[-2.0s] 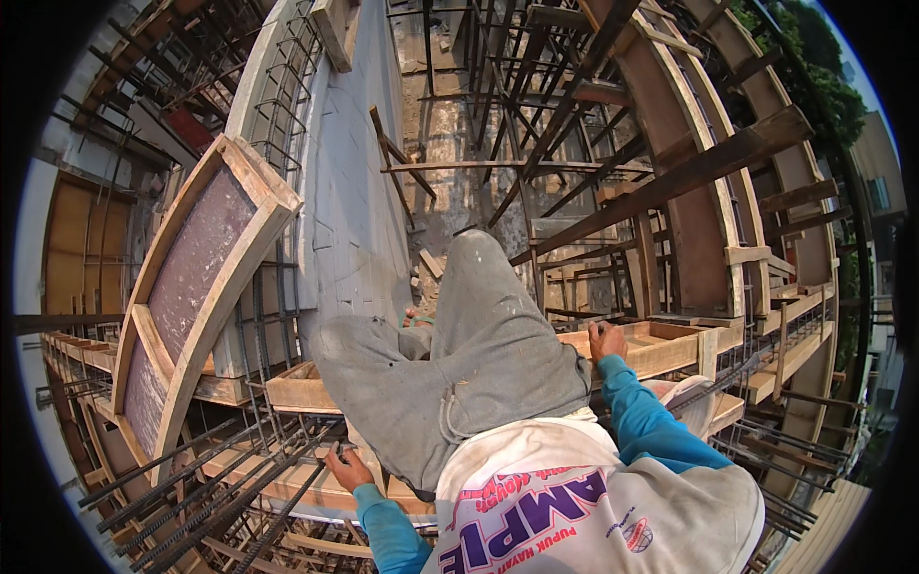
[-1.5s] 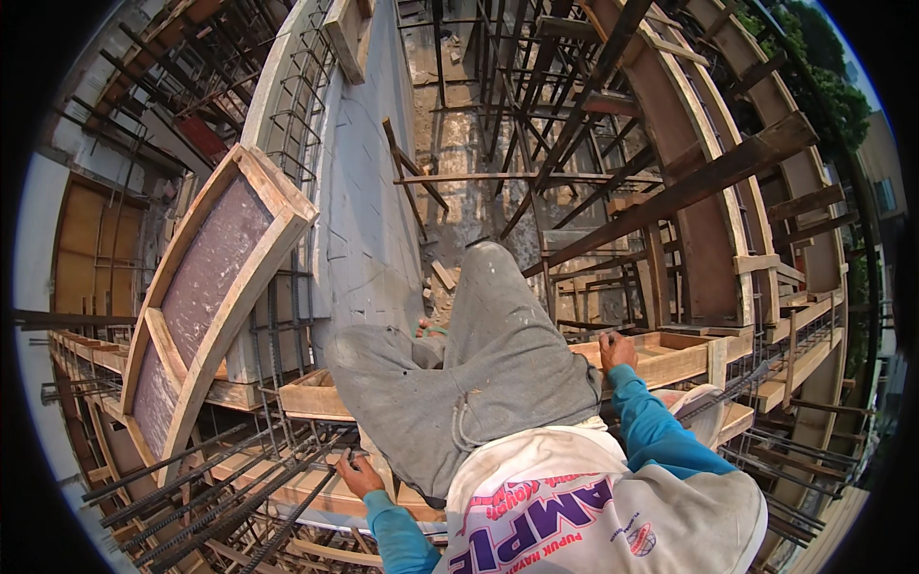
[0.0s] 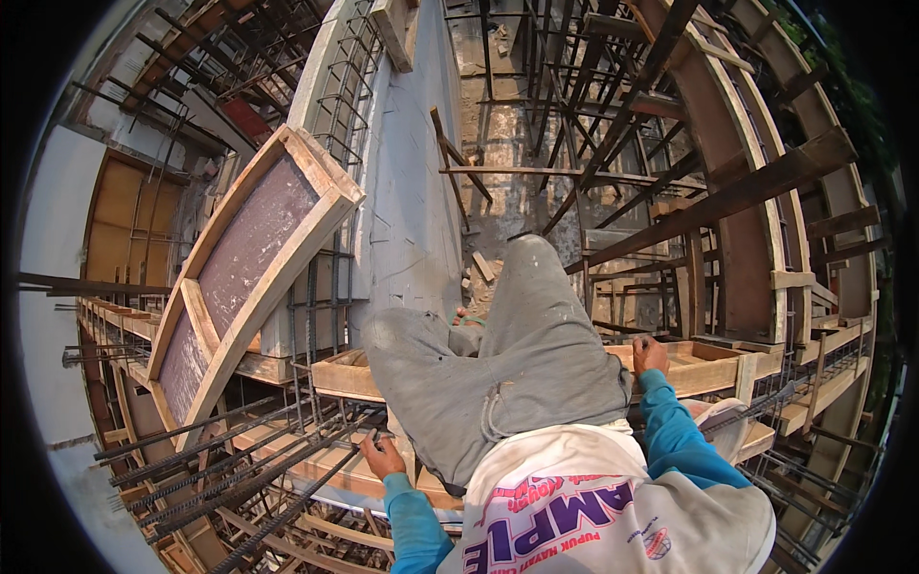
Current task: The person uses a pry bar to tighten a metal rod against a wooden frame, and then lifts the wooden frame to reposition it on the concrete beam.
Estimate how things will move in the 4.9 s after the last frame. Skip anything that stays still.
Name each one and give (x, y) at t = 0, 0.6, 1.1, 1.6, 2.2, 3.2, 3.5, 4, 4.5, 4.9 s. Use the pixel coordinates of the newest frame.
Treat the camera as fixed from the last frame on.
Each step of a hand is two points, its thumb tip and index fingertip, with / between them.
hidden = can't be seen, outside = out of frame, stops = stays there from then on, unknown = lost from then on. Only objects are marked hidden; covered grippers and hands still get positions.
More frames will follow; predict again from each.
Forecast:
left hand: (384, 436)/(375, 431) (386, 435)/(376, 431) (384, 435)/(376, 430) (382, 434)/(375, 430) (387, 435)/(378, 431) (399, 420)/(387, 414) (397, 419)/(386, 414) (388, 376)/(378, 349) (593, 461)/(594, 411) (662, 467)/(668, 422)

